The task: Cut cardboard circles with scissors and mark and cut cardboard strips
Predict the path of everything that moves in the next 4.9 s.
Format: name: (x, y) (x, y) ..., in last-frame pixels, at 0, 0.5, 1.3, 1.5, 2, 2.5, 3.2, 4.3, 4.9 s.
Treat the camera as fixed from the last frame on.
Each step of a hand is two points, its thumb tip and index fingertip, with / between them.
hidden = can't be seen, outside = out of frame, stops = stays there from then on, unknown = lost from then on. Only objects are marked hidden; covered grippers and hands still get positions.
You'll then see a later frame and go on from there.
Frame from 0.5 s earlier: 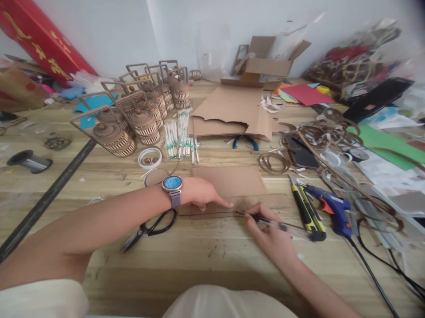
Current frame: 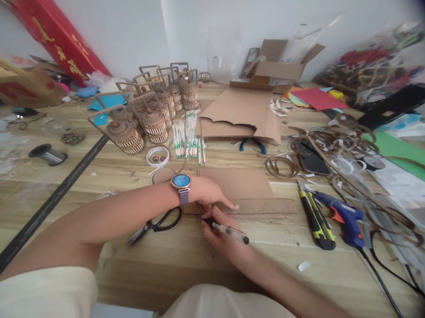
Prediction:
black and clear pen: (224, 229) (224, 229) (296, 222) (279, 223) (275, 219) (342, 225) (361, 227) (263, 171) (268, 210)
long cardboard strip: (239, 208) (239, 208) (239, 208) (239, 208) (239, 208) (239, 208) (239, 208) (227, 195) (231, 200)
left hand: (207, 203)/(234, 210) (209, 203)/(235, 210) (215, 207)/(236, 209) (225, 206)/(246, 209) (224, 206)/(255, 213) (223, 203)/(258, 213) (225, 205)/(260, 213) (208, 242)/(210, 240) (197, 206)/(205, 202)
right hand: (207, 223)/(203, 223) (207, 222)/(204, 223) (275, 215)/(275, 219) (257, 216)/(257, 222) (255, 215)/(254, 220) (310, 218)/(310, 221) (317, 213)/(314, 216) (250, 179)/(246, 178) (257, 202)/(253, 198)

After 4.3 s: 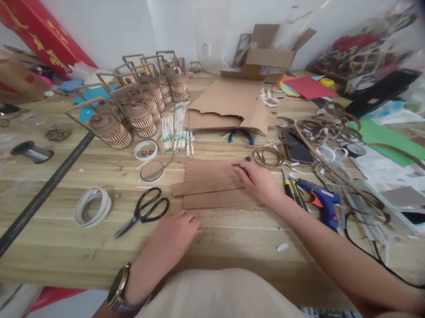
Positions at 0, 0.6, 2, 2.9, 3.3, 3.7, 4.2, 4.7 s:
black and clear pen: (248, 161) (252, 198) (254, 212) (237, 211) (224, 214) (223, 208) (273, 211) (240, 207)
long cardboard strip: (214, 185) (218, 190) (218, 196) (221, 198) (224, 197) stops
left hand: (195, 230)/(196, 228) (184, 197)/(193, 193) (185, 201)/(192, 200) (194, 194)/(224, 199) (226, 202)/(221, 199) unknown
right hand: (236, 169)/(232, 169) (242, 191)/(239, 187) (244, 198)/(239, 196) (227, 204)/(223, 203) (206, 208)/(205, 211) (214, 205)/(214, 210) (259, 205)/(258, 207) (227, 205)/(225, 207)

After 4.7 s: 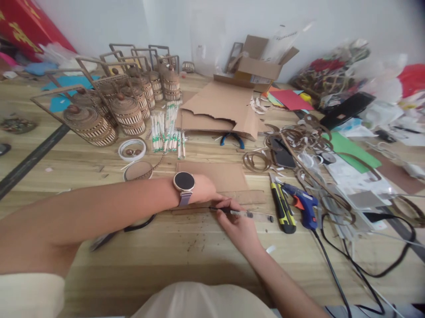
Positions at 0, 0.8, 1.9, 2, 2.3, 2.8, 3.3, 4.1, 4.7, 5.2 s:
black and clear pen: (234, 212) (227, 173) (232, 172) stops
long cardboard strip: (220, 200) (220, 198) (211, 182) stops
yellow and black utility knife: (282, 204) (282, 204) (271, 218) (270, 221) (263, 232) (242, 204) (224, 205) (248, 193) (247, 200) (246, 200)
left hand: (205, 199)/(223, 204) (199, 197)/(217, 200) (195, 229)/(204, 215) (194, 228)/(202, 215) (189, 222)/(198, 210) (203, 186)/(207, 173) (215, 187)/(215, 167) (215, 187)/(216, 168) (215, 187)/(215, 168) (213, 188)/(212, 169)
right hand: (220, 209)/(218, 211) (247, 177)/(244, 173) (265, 203)/(262, 202) (263, 207)/(262, 206) (257, 222)/(254, 212) (238, 208)/(232, 204) (220, 206)/(218, 204) (226, 200)/(214, 201) (228, 205)/(218, 205) (223, 203)/(212, 203)

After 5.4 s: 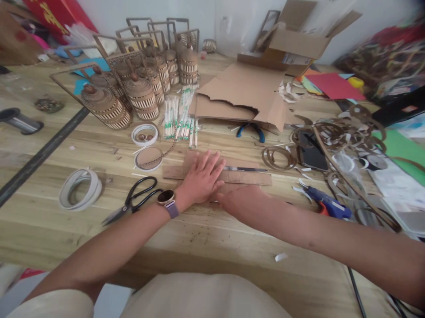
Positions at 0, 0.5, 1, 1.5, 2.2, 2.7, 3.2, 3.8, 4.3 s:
yellow and black utility knife: (262, 202) (270, 206) (273, 206) (281, 208) (297, 213) (293, 217) (281, 216) (258, 209) (251, 207)
right hand: (234, 202)/(223, 199) (248, 205)/(236, 207) (247, 203)/(238, 204) (253, 208)/(243, 207) (273, 211)/(260, 207) (281, 214)/(276, 215) (252, 215)/(247, 206) (228, 209)/(231, 205) (223, 206)/(226, 205)

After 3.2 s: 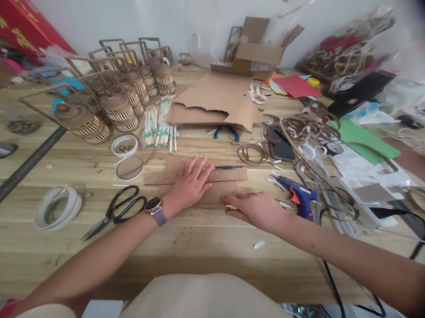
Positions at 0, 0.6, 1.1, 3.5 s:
yellow and black utility knife: (258, 207) (237, 203) (231, 202) hidden
left hand: (209, 183)/(211, 166) (191, 183)/(191, 168) (192, 183)/(193, 168) (195, 184)/(196, 169)
right hand: (232, 210)/(228, 202) (210, 207)/(213, 203) (205, 204)/(209, 204) unknown

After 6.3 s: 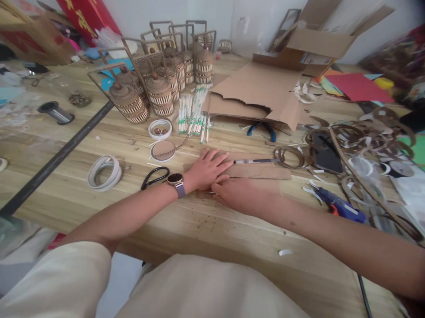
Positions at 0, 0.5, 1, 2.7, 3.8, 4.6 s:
yellow and black utility knife: (242, 194) (256, 196) (272, 197) hidden (276, 195) (293, 175)
left hand: (227, 177)/(231, 162) (226, 176)/(233, 163) (228, 177)/(232, 163) (228, 177)/(233, 163) (227, 177)/(233, 163) (206, 178)/(208, 169)
right hand: (219, 194)/(220, 189) (222, 191)/(216, 192) (245, 194)/(235, 197) unknown

